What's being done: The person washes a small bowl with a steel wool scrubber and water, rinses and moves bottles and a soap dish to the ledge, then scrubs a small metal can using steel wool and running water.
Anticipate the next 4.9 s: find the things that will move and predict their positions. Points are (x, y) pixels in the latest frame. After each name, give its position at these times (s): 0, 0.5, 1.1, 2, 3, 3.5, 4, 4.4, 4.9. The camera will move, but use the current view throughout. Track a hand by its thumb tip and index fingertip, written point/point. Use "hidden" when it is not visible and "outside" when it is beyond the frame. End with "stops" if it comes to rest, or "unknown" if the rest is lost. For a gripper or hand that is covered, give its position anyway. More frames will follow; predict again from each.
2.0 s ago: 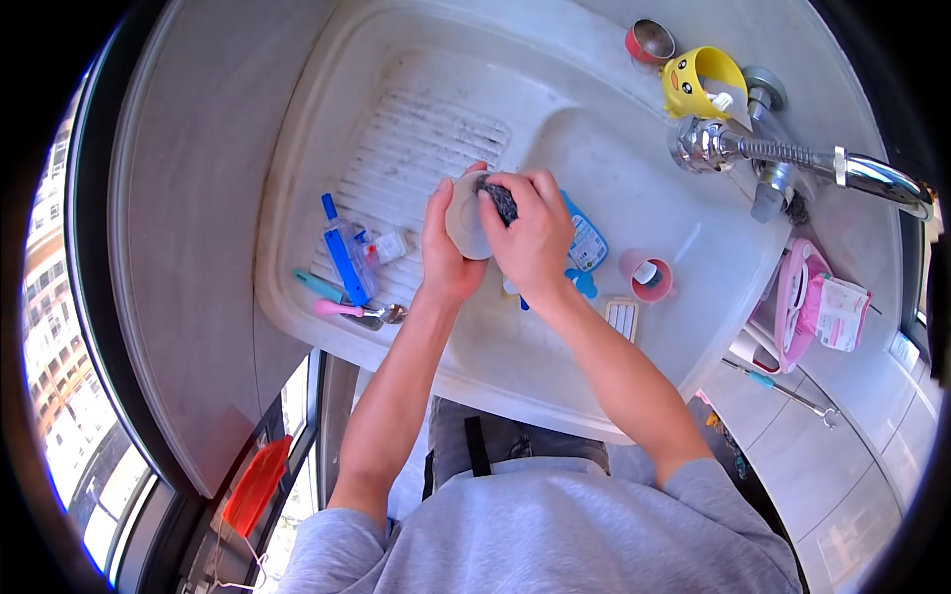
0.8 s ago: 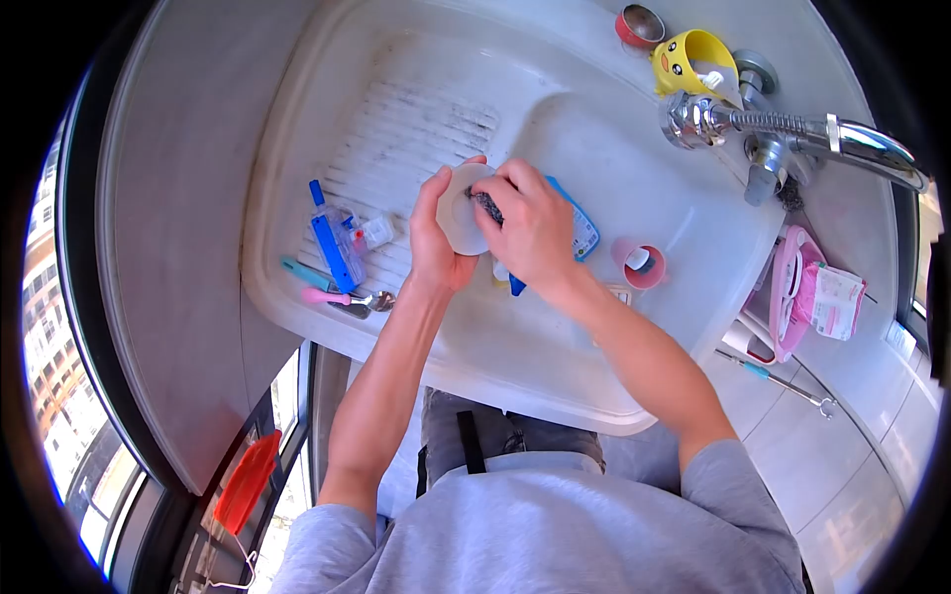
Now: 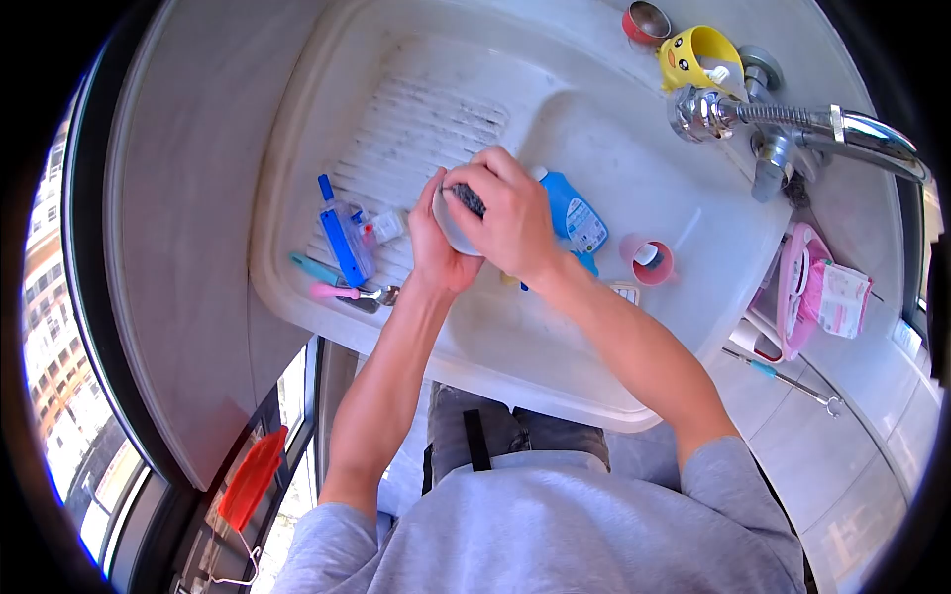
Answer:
small white bowl: (462, 217) (473, 196) (555, 160) (623, 136) (632, 149) (560, 130) (583, 121) (629, 160) (610, 141)
steel wool scrubber: (468, 199) (492, 174) (621, 171) stops
left hand: (435, 176)/(484, 169) (438, 150)/(478, 148) (547, 144)/(552, 119) (618, 121)/(614, 114) (600, 109)/(585, 110) (550, 104)/(553, 110) (565, 105)/(573, 115) (644, 138)/(627, 132) (595, 114)/(590, 126)
right hand: (453, 215)/(455, 203) (480, 169)/(482, 158) (683, 174)/(690, 163) (700, 176)/(690, 165) (634, 139)/(648, 128) (605, 105)/(605, 105) (578, 129)/(582, 101) (655, 148)/(657, 142) (613, 141)/(617, 141)

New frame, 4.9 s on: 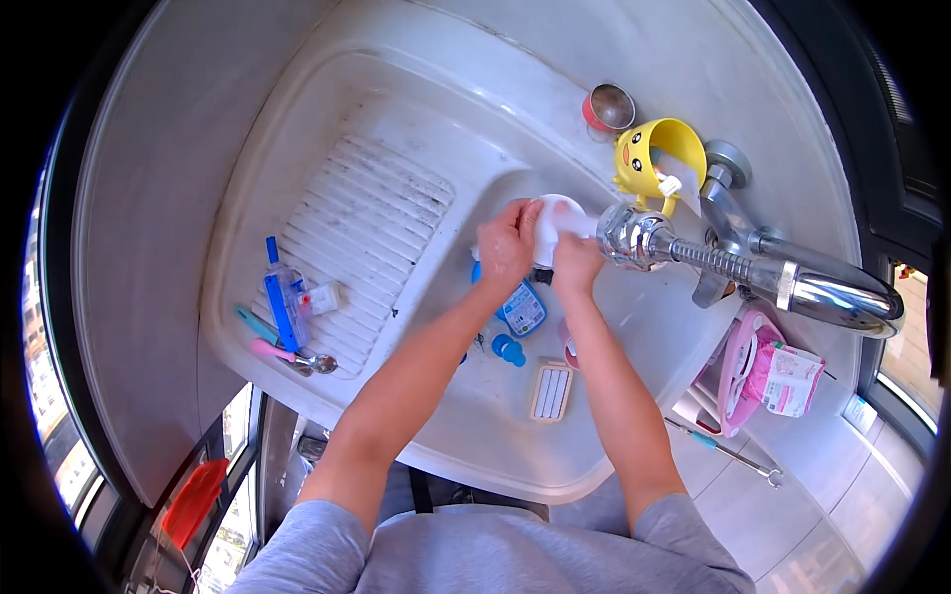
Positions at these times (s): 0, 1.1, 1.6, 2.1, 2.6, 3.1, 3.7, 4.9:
small white bowl: (556, 227) (539, 222) (540, 213) (556, 224) (539, 212) (523, 216) (563, 203) (571, 240)
left hand: (539, 204)/(534, 213) (510, 189)/(525, 224) (511, 172)/(522, 196) (539, 191)/(546, 212) (529, 210)/(545, 203) (503, 198)/(521, 204) (586, 202)/(584, 211) (585, 223)/(572, 217)
right hand: (561, 223)/(566, 223) (537, 223)/(541, 212) (553, 219)/(555, 205) (555, 216)/(570, 208) (562, 195)/(552, 195) (535, 196)/(542, 196) (567, 224)/(571, 202) (577, 243)/(588, 226)

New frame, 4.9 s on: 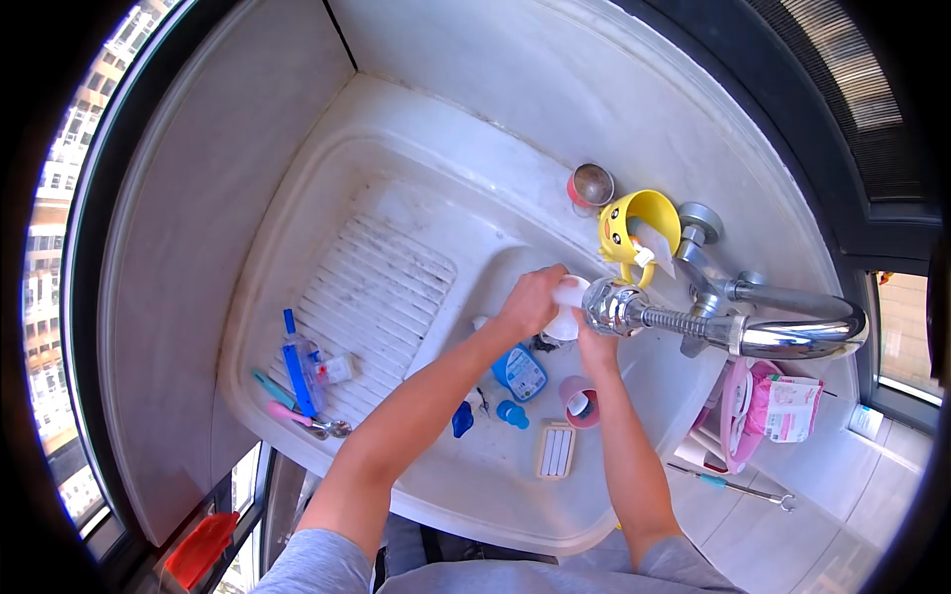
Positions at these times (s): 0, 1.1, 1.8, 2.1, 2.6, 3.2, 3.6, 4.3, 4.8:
small white bowl: (565, 309) (508, 302) (429, 318) (429, 317) (431, 314) (432, 316) (431, 317) (432, 318) (510, 272)
chrome flexible faucet sprayer: (614, 307) (614, 312) (589, 241) (609, 228) (608, 194) (612, 163) (575, 211) (563, 283) (585, 290)
left hand: (575, 292)/(564, 288) (499, 289)/(497, 288) (416, 305)/(415, 300) (417, 304)/(415, 299) (419, 304)/(415, 299) (420, 304)/(417, 301) (420, 305)/(417, 302) (419, 307)/(416, 300) (502, 257)/(495, 247)
right hand: (571, 311)/(580, 293) (628, 327)/(678, 282) (604, 270)/(627, 251) (621, 254)/(637, 242) (619, 228)/(635, 223) (632, 213)/(654, 205) (618, 253)/(630, 225) (596, 293)/(600, 260) (610, 303)/(618, 243)

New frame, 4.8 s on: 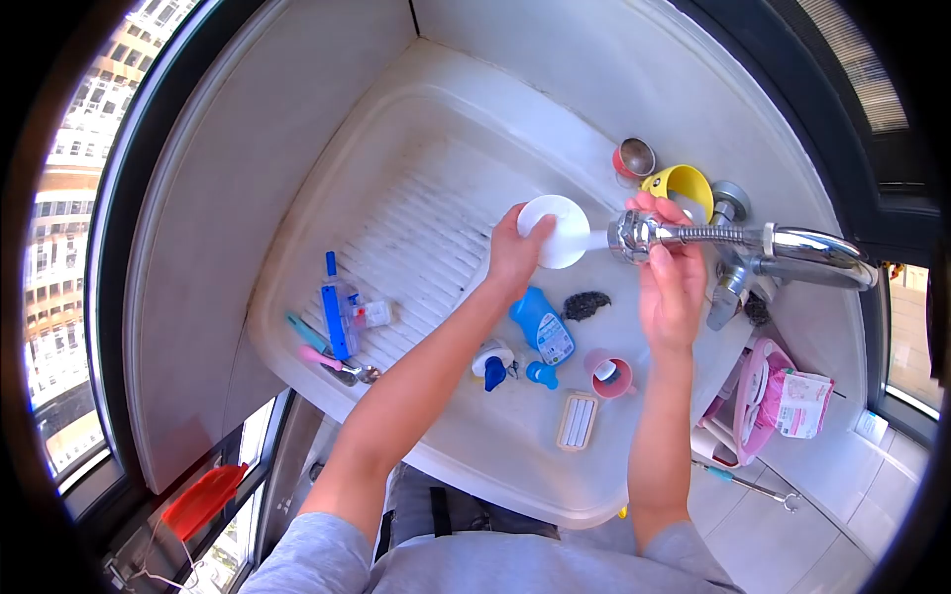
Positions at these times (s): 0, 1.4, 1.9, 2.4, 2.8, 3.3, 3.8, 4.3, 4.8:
small white bowl: (554, 232) (556, 194) (548, 122) stops
chrome flexible faucet sprayer: (635, 236) (656, 232) stops
white soap bottle with dark blue pump: (493, 364) (493, 364) (493, 364) (493, 364) (493, 364) (496, 361) (502, 351) (532, 232) (538, 220)
clear soap bottle with light blue pump: (535, 371) (535, 371) (535, 371) (535, 371) (535, 371) (535, 366) (535, 373) (621, 287) (601, 283)
left hand: (551, 214)/(542, 207) (534, 181)/(533, 175) (536, 118)/(528, 117) (527, 145)/(493, 130) (620, 221)/(629, 228) (471, 373)/(497, 341) (513, 367)/(504, 336) (529, 223)/(526, 223) (522, 202)/(528, 203)
right hand: (657, 247)/(664, 198) (605, 209)/(606, 188) (620, 268)/(619, 249) (621, 243)/(613, 221) (627, 263)/(624, 247) (551, 393)/(538, 349) (515, 380)/(537, 351) (613, 305)/(655, 286) (599, 288)/(630, 275)

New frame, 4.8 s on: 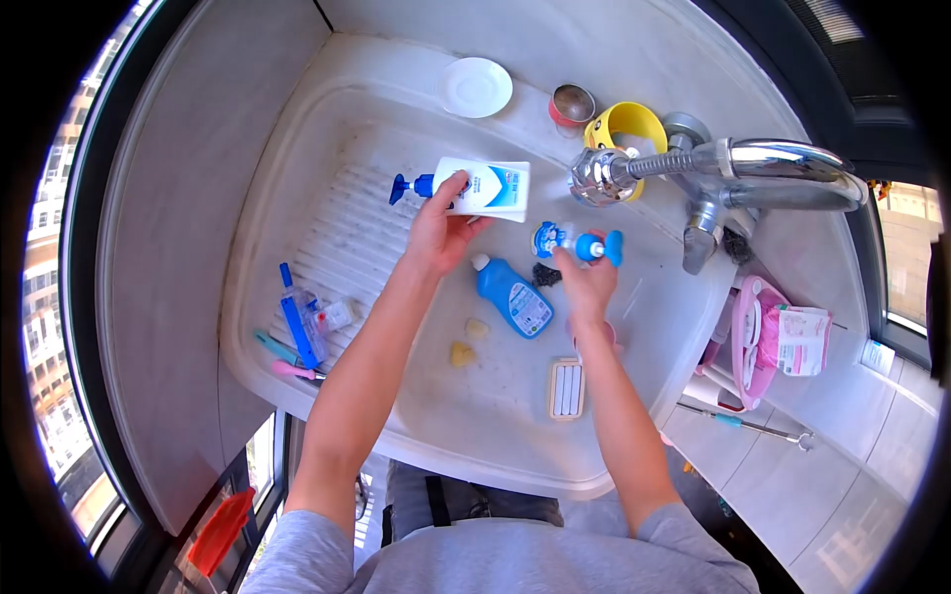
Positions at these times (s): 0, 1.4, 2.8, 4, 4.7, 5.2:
steel wool scrubber: (547, 275) (571, 264) (477, 304) (498, 335) (489, 338) (489, 338)
white soap bottle with dark blue pump: (480, 189) (478, 205) (511, 177) (382, 174) (300, 320) (293, 324)
clear soap bottle with light blue pump: (560, 242) (538, 246) stops
left hand: (458, 173)/(468, 173) (458, 190)/(459, 192) (481, 158)/(489, 163) (397, 185)/(374, 159) (329, 327)/(292, 298) (324, 334)/(300, 309)
right hand: (561, 248)/(592, 229) (560, 280)/(599, 245) (485, 313)/(485, 297) (500, 336)/(499, 321) (359, 102)/(399, 45) (333, 138)/(304, 95)

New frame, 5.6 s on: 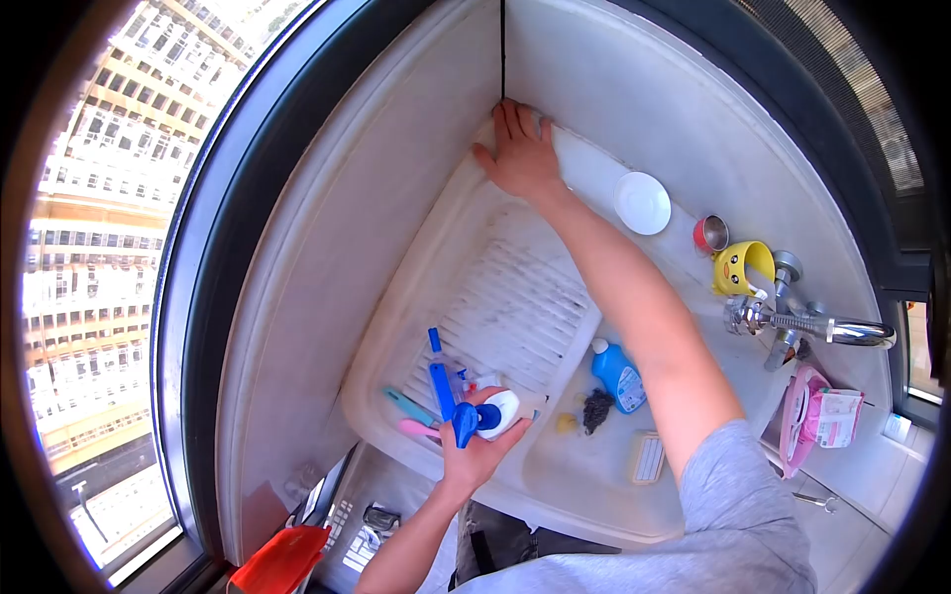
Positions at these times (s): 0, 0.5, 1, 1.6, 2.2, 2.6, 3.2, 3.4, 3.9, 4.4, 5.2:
white soap bottle with dark blue pump: (502, 410) (499, 414) (491, 417) (502, 418) (505, 418) (484, 341) (574, 128) (571, 136) stops
clear soap bottle with light blue pump: (650, 337) (650, 337) (650, 337) (650, 337) (650, 337) (650, 337) (650, 337) (650, 337) (650, 337) (650, 337) (683, 334)
left hand: (525, 423)/(500, 395) (524, 429)/(499, 400) (515, 428)/(489, 401) (526, 432)/(502, 405) (531, 429)/(508, 402) (505, 353)/(475, 322) (612, 149)/(577, 109) (587, 163)/(554, 139) (710, 290)/(706, 297) (643, 322)/(642, 307) (684, 295)/(676, 294)
right hand: (479, 146)/(502, 109) (496, 176)/(491, 139) (494, 282)/(474, 244) (475, 261)/(462, 215) (514, 165)/(552, 131) (550, 336)/(560, 303) (673, 377)/(678, 373) (744, 366)/(748, 365) (617, 388)/(639, 370) (612, 381)/(653, 358) (669, 332)/(695, 322)

